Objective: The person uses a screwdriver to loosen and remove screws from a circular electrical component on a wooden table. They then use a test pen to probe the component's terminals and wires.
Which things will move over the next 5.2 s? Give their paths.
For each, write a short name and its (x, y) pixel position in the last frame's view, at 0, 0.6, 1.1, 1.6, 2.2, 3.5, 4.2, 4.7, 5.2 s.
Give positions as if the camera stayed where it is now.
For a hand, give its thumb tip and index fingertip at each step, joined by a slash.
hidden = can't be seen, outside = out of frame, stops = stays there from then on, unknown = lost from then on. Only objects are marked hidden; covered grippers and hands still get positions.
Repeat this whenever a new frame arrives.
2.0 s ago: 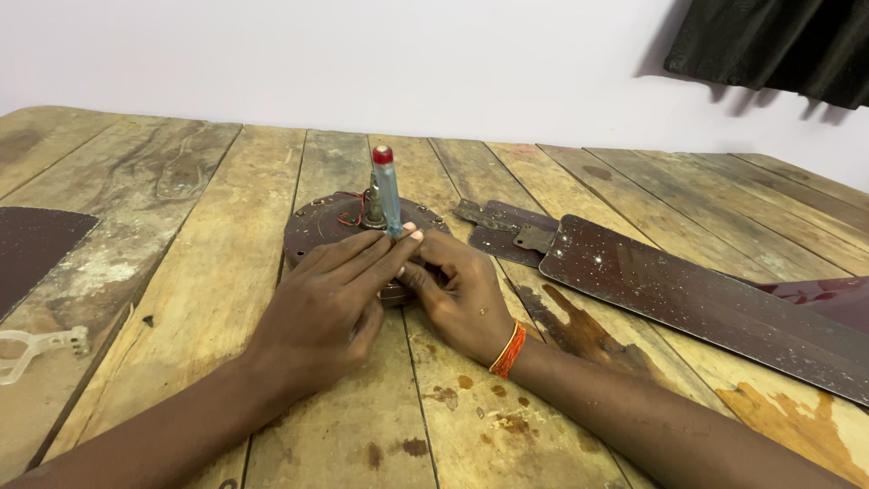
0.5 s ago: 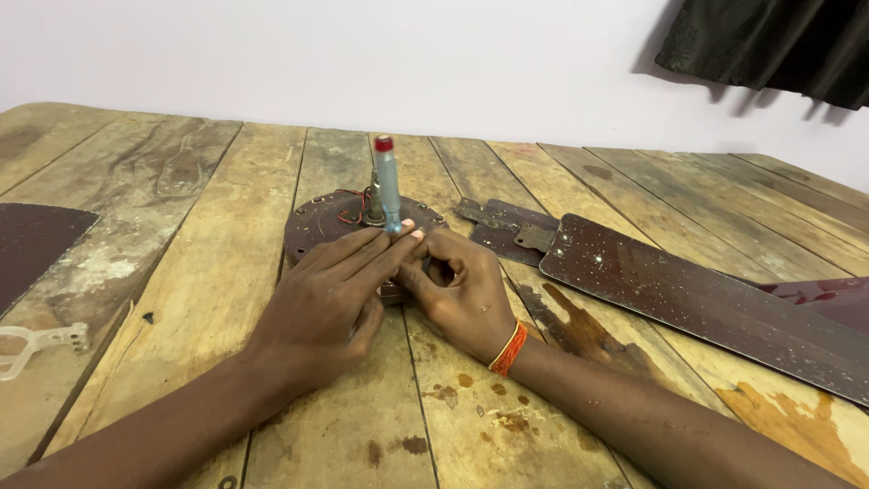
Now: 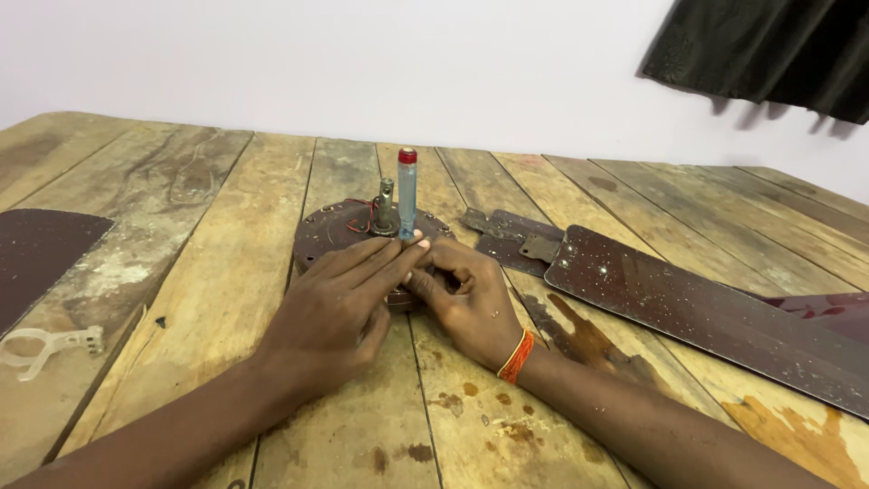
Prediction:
clear blue tester screwdriver with red cap: (407, 208) (410, 207) (405, 206) (408, 211) (399, 205) (403, 205) (389, 205) (391, 210) (397, 209)

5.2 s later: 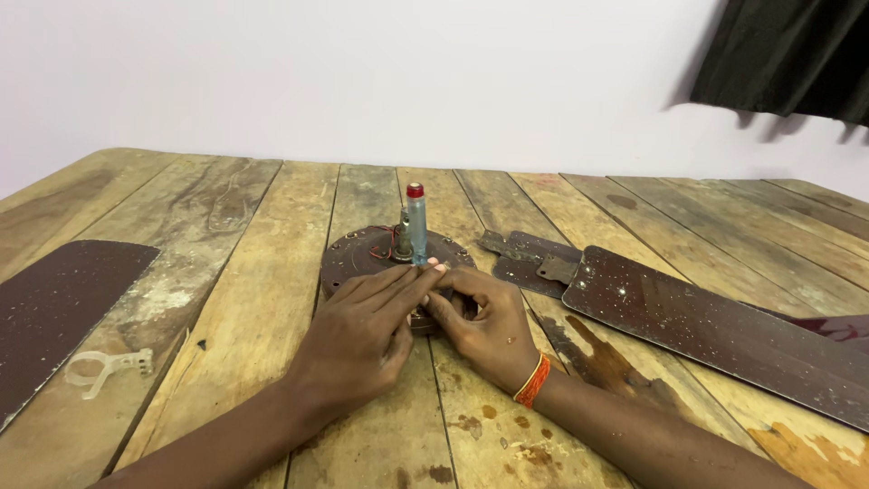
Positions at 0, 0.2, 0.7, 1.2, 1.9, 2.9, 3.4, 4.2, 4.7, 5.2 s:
clear blue tester screwdriver with red cap: (418, 235) (417, 236) (421, 238) (428, 241) (435, 243) (430, 239) (427, 240) (437, 239) (430, 236) (429, 237)

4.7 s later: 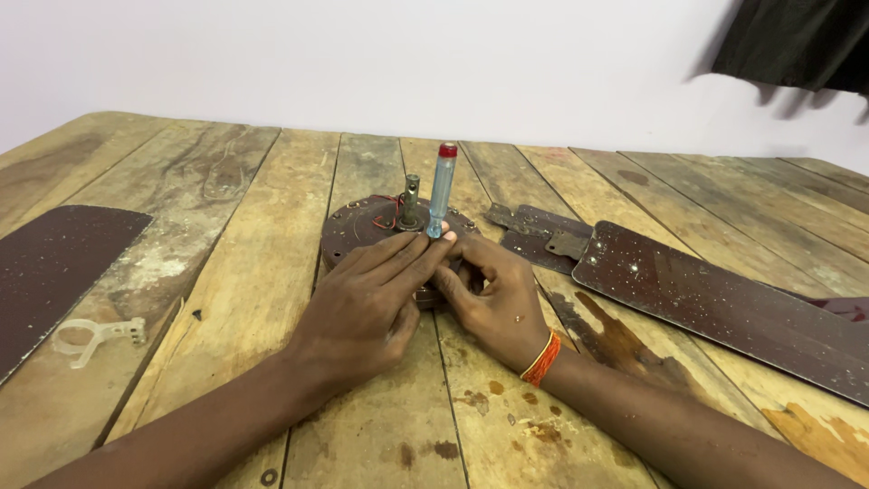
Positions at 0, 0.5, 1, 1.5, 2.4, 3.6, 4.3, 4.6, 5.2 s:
left hand: (412, 301)/(438, 237) (412, 304)/(442, 239) (411, 303)/(442, 241) (414, 300)/(444, 236) (419, 302)/(439, 234) (433, 322)/(440, 241) (426, 314)/(445, 239) stops

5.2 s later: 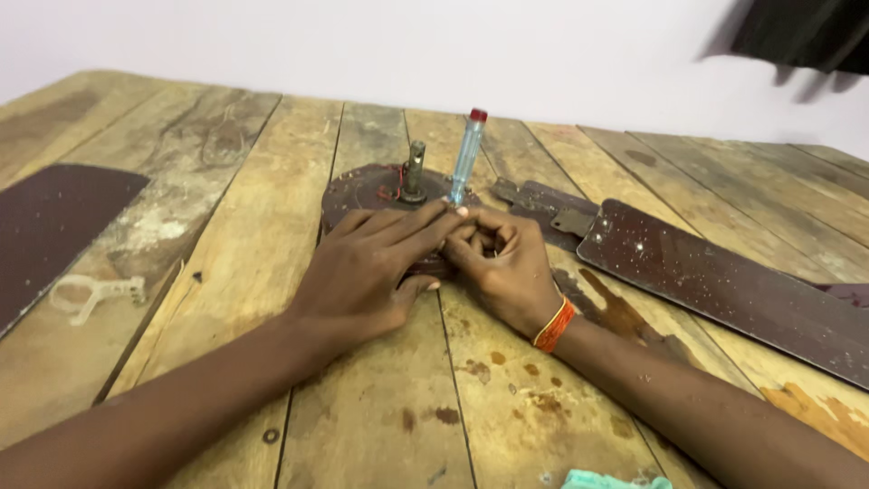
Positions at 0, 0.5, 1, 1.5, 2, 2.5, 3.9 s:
clear blue tester screwdriver with red cap: (463, 170) (469, 167) (457, 170) (460, 169) (464, 174) (468, 176) (515, 186)
right hand: (446, 240)/(439, 239) (446, 235)/(444, 233) (449, 248)/(447, 249) (446, 241)/(444, 237) (448, 245)/(444, 239) (447, 240)/(447, 239) (462, 221)/(462, 209)

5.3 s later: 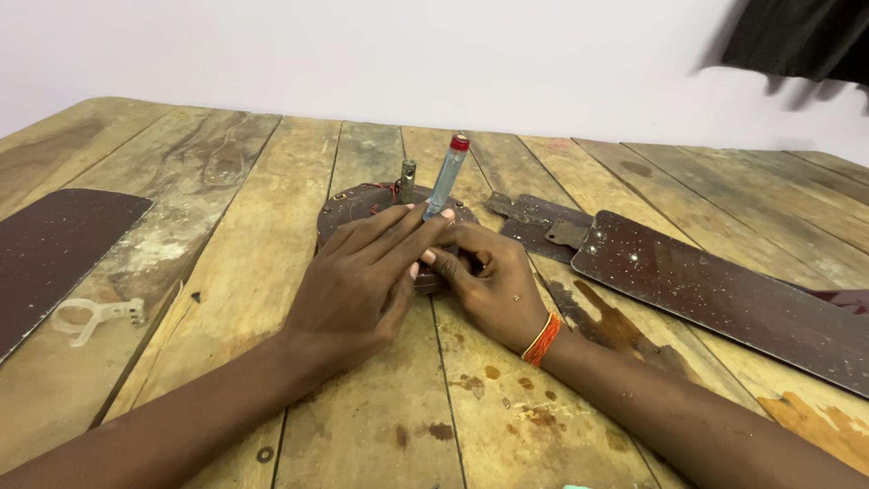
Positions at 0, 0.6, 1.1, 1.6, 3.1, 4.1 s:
clear blue tester screwdriver with red cap: (444, 185) (450, 183) (439, 186) (447, 191) (485, 250) (483, 267)
left hand: (411, 277)/(434, 215) (405, 278)/(442, 225) (405, 278)/(436, 221) (406, 280)/(436, 221) (399, 277)/(422, 232) (396, 271)/(407, 221)
right hand: (427, 256)/(423, 244) (433, 254)/(436, 235) (432, 252)/(431, 237) (440, 252)/(438, 228) (438, 253)/(442, 233) (430, 250)/(437, 244)

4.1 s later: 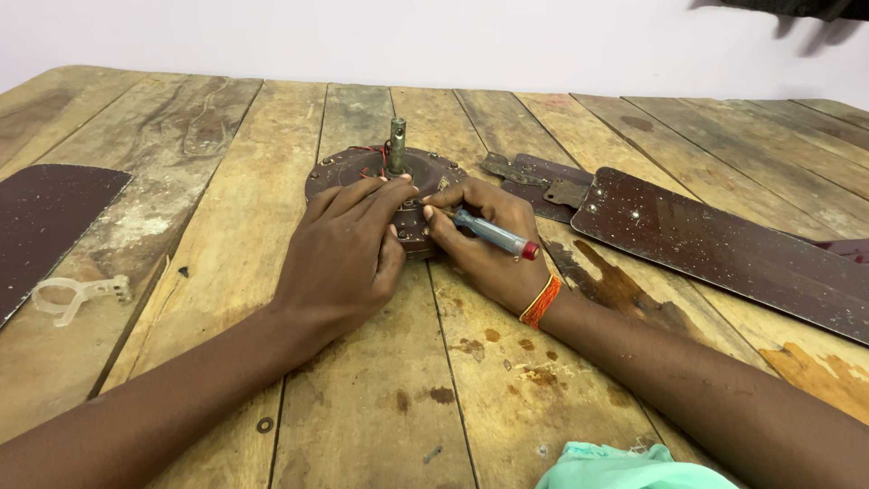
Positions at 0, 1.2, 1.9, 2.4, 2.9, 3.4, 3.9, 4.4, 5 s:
clear blue tester screwdriver with red cap: (483, 230) (487, 227) (489, 225) (497, 209) (477, 201) (469, 197) (458, 196) stops
left hand: (392, 236)/(402, 182) (393, 236)/(402, 183) (392, 237)/(400, 184) (372, 213)/(363, 169) (381, 218)/(382, 178) (384, 220)/(382, 167) (386, 224)/(389, 172) (385, 226)/(390, 173) (388, 231)/(396, 174)
right hand: (427, 213)/(434, 207) (440, 204)/(440, 205) (436, 202)/(436, 198) (458, 192)/(452, 172) (441, 202)/(441, 186) (447, 191)/(456, 175) (436, 201)/(443, 180) (444, 201)/(448, 182) (434, 203)/(445, 179)

